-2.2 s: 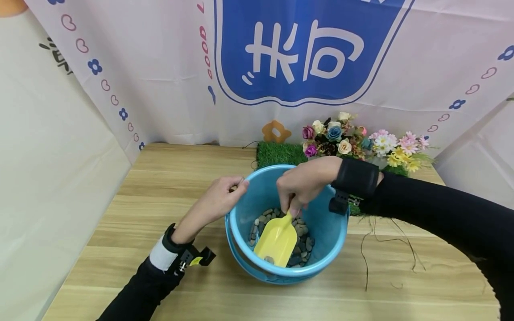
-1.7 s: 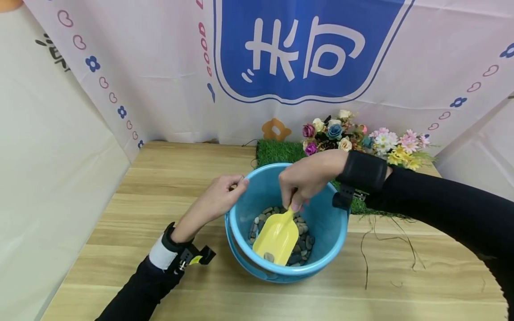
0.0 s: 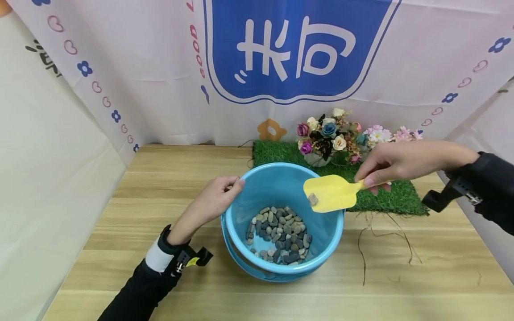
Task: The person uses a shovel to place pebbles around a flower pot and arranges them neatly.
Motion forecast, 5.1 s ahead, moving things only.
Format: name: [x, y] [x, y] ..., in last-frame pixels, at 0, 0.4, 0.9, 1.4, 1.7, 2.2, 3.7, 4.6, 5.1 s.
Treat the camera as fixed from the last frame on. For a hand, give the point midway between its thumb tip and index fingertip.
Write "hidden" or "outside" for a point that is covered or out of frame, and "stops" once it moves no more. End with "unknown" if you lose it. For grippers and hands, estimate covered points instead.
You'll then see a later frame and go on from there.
yellow plastic shovel: [339, 192] [374, 184] [396, 185] [404, 190] [403, 190] [399, 191] [378, 163] [284, 189] [277, 205]
pale beige pebble: [313, 199] [346, 184] [370, 176] [381, 179] [379, 180] [377, 183] stops
right hand: [357, 186] [390, 185] [412, 195] [414, 201] [412, 201] [407, 201] [398, 172] [300, 186] [281, 193]

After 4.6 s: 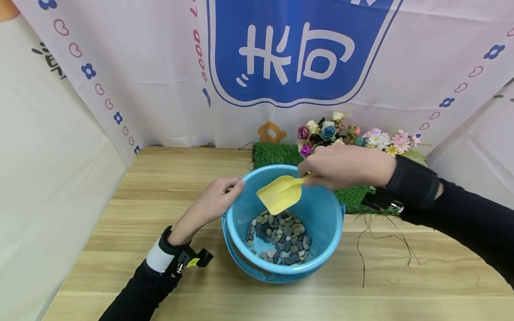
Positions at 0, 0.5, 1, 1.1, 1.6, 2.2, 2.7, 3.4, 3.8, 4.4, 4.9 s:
yellow plastic shovel: [285, 190] [278, 206] [274, 211] [274, 213] [273, 218] [277, 225] [278, 228] [278, 234] stops
right hand: [301, 187] [281, 194] [271, 194] [270, 194] [265, 201] [262, 207] [273, 210] [285, 221] [288, 223] [286, 222] [285, 219]

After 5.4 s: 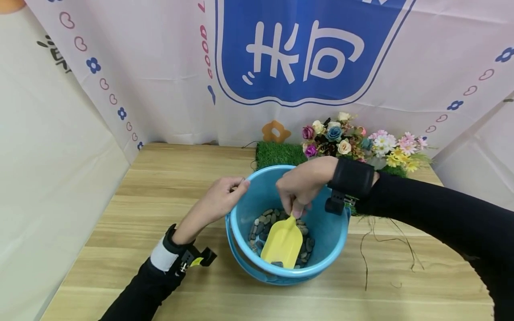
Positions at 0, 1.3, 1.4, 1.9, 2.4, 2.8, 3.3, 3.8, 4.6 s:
yellow plastic shovel: [284, 237] [287, 233] [287, 233] [291, 227] [308, 203] [341, 181] [377, 175] [393, 183] [401, 193]
oval blue-gray pebble: [277, 264] [277, 259] [276, 258] [275, 249] [286, 218] [316, 187] [350, 173] [366, 178] [376, 189]
right hand: [292, 215] [299, 212] [300, 212] [311, 208] [330, 196] [363, 182] [399, 183] [411, 193] [413, 201]

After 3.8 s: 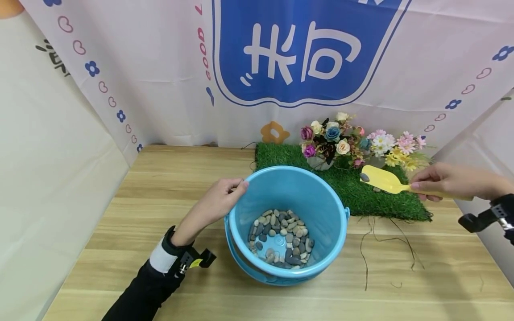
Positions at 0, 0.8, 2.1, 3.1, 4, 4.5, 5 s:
yellow plastic shovel: [391, 183] [400, 192] [400, 186] [329, 191] [291, 205] [279, 210] [280, 218]
oval blue-gray pebble: [365, 177] [375, 189] [372, 191] [372, 191] hidden hidden hidden
right hand: [410, 192] [412, 200] [416, 193] [349, 185] [301, 192] [284, 197] [280, 203]

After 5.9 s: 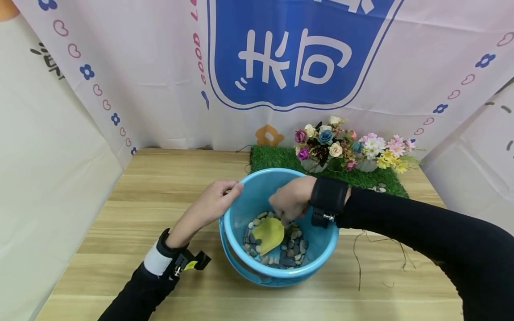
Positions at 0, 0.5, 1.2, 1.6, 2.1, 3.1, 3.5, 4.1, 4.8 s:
yellow plastic shovel: [271, 232] [269, 240] [272, 242] [270, 241] [269, 240] [275, 236] [276, 234] [286, 223] [313, 201]
dark gray pebble: [258, 243] [253, 255] [254, 258] [252, 258] [254, 258] [255, 254] [254, 250] [261, 234] [284, 204]
round white pebble: hidden hidden hidden hidden hidden [263, 260] [262, 257] [266, 242] [288, 213]
right hand: [281, 222] [280, 221] [285, 223] [283, 223] [279, 224] [290, 213] [296, 210] [308, 209] [332, 196]

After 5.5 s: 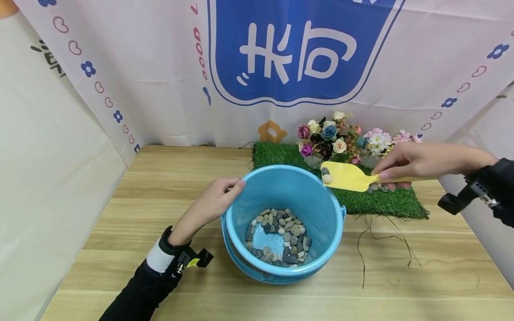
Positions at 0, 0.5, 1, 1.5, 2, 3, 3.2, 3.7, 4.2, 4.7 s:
yellow plastic shovel: [355, 177] [377, 183] [386, 194] [385, 202] [382, 202] [374, 197] [374, 196] [381, 200] [388, 201] [373, 173]
dark gray pebble: [325, 171] [351, 172] [364, 180] [365, 186] stops
round white pebble: [327, 178] [351, 178] [362, 184] [362, 190] [360, 189] stops
right hand: [373, 180] [396, 194] [398, 205] [395, 214] [391, 216] [374, 208] [375, 205] [385, 210] [395, 212] [384, 188]

